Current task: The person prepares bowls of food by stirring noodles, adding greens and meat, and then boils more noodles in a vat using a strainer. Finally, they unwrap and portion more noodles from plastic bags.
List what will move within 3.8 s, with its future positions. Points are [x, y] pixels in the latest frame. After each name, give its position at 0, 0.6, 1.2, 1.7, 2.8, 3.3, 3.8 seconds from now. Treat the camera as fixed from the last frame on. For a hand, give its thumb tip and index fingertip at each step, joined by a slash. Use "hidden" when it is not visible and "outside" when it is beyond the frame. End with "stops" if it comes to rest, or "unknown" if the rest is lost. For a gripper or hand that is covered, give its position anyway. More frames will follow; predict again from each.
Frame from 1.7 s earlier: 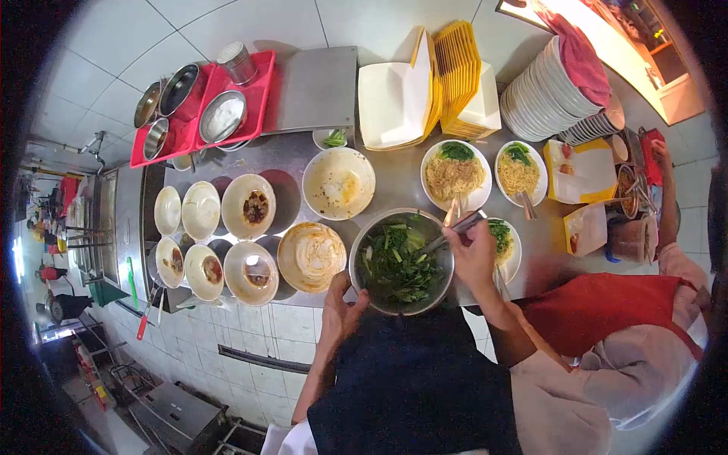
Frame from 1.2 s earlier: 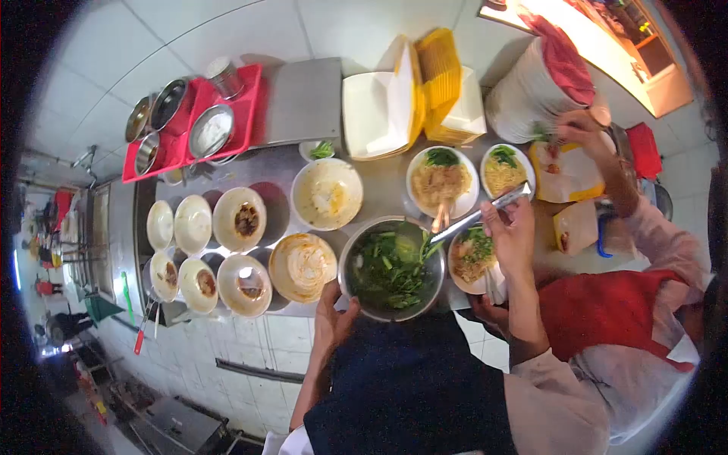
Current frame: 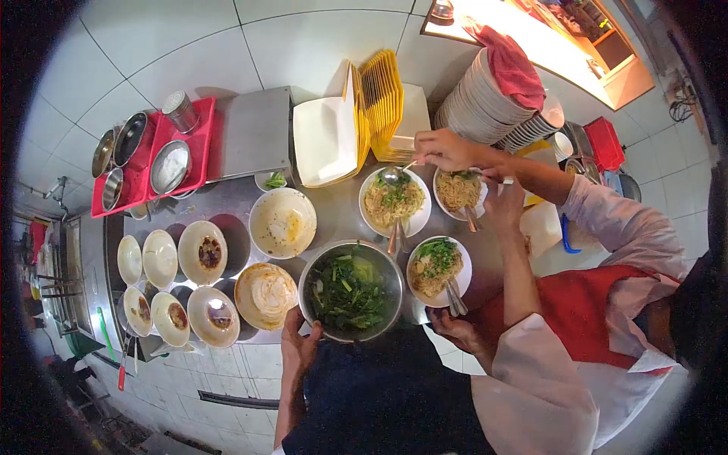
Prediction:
metal tongs: [482, 175] [487, 177] [491, 170] [364, 260] [480, 154] [480, 153] [451, 140]
right hand: [461, 176]/[463, 164] [490, 180]/[495, 173] [495, 170]/[507, 159] [369, 263]/[378, 252] [483, 157]/[486, 146] [481, 156]/[486, 148] [447, 138]/[463, 127]

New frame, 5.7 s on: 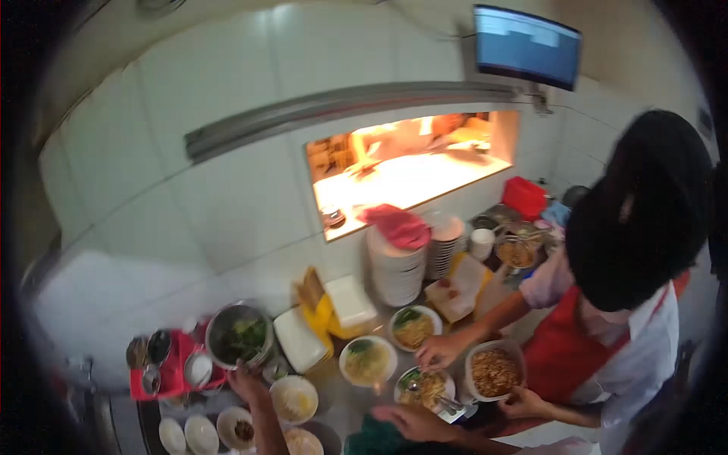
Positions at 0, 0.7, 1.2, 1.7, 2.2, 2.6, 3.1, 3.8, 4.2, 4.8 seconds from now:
teal cloth: [375, 437] [378, 444] outside stops
left hand: [239, 362]/[235, 361] outside outside outside unknown
right hand: [388, 417]/[378, 411] [406, 441]/[396, 439] outside outside unknown

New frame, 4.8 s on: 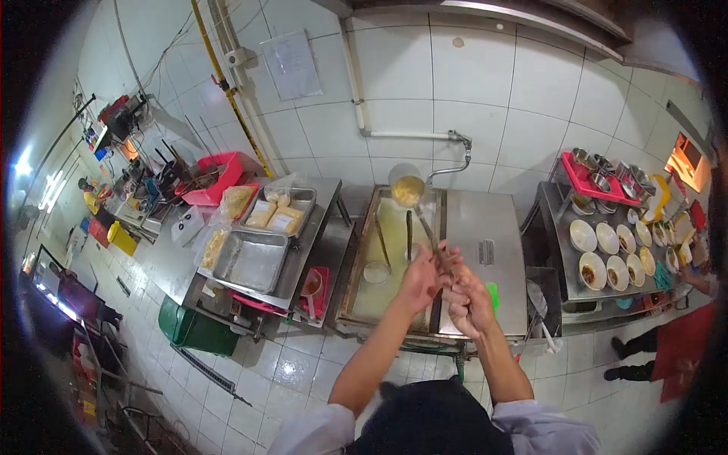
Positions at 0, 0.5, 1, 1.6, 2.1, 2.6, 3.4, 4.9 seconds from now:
long-handled noodle strainer: [407, 189] [427, 206] [420, 218] [415, 215] [410, 224] [439, 230] [604, 243] [212, 174]
left hand: [426, 248]/[447, 254] [447, 281]/[451, 287] [353, 430]/[352, 427] [361, 420]/[364, 420] [365, 407]/[368, 407] [389, 379]/[392, 381] [403, 394]/[403, 397] [254, 204]/[251, 191]
right hand: [460, 285]/[461, 269] [448, 301]/[444, 305] [449, 294]/[443, 297] [446, 285]/[437, 285] [436, 293]/[429, 294] [469, 301]/[459, 299] [580, 327]/[584, 322] [356, 331]/[356, 327]

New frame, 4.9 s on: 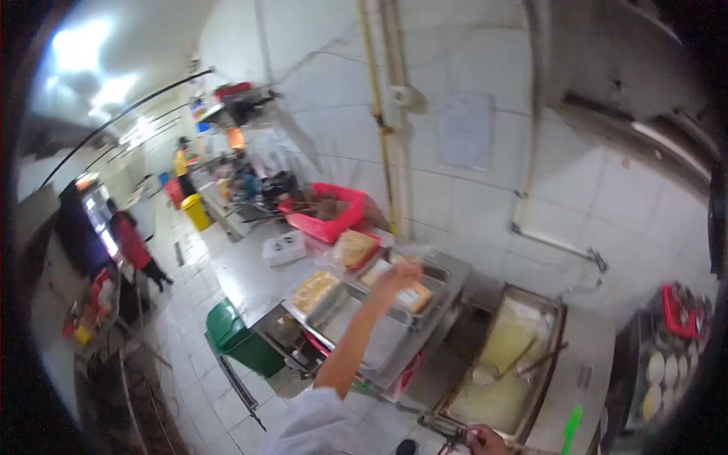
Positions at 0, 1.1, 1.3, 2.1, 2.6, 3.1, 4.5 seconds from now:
pair of long-handled noodle strainers: [500, 372] [514, 377] [517, 381] [495, 387] [492, 396] [463, 394] [474, 368]
white-handled stirring utensil: hidden [602, 448] [599, 446] [619, 453] [533, 421] [513, 412] hidden
left hand: [403, 278]/[402, 261] [551, 342]/[541, 359] [555, 356]/[541, 373] [532, 354]/[520, 369] [522, 428]/[507, 435] [474, 412]/[470, 413] [494, 344]/[484, 341]
right hand: [471, 437]/[468, 431] outside outside unknown

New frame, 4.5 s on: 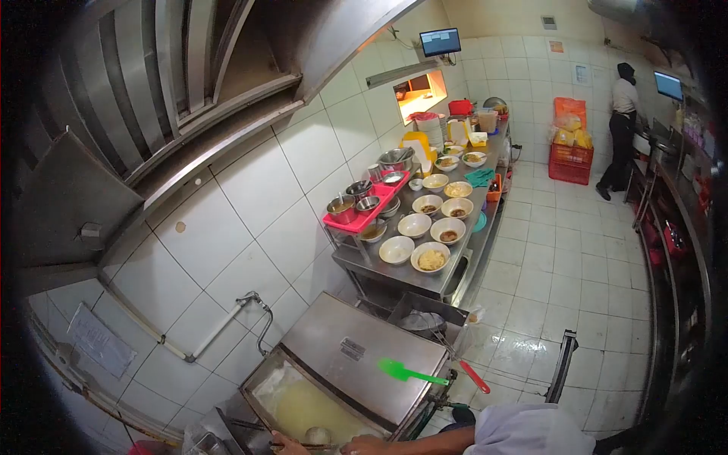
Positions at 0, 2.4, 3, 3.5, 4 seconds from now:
pair of long-handled noodle strainers: [317, 437] hidden [289, 415] [343, 438] [363, 374]

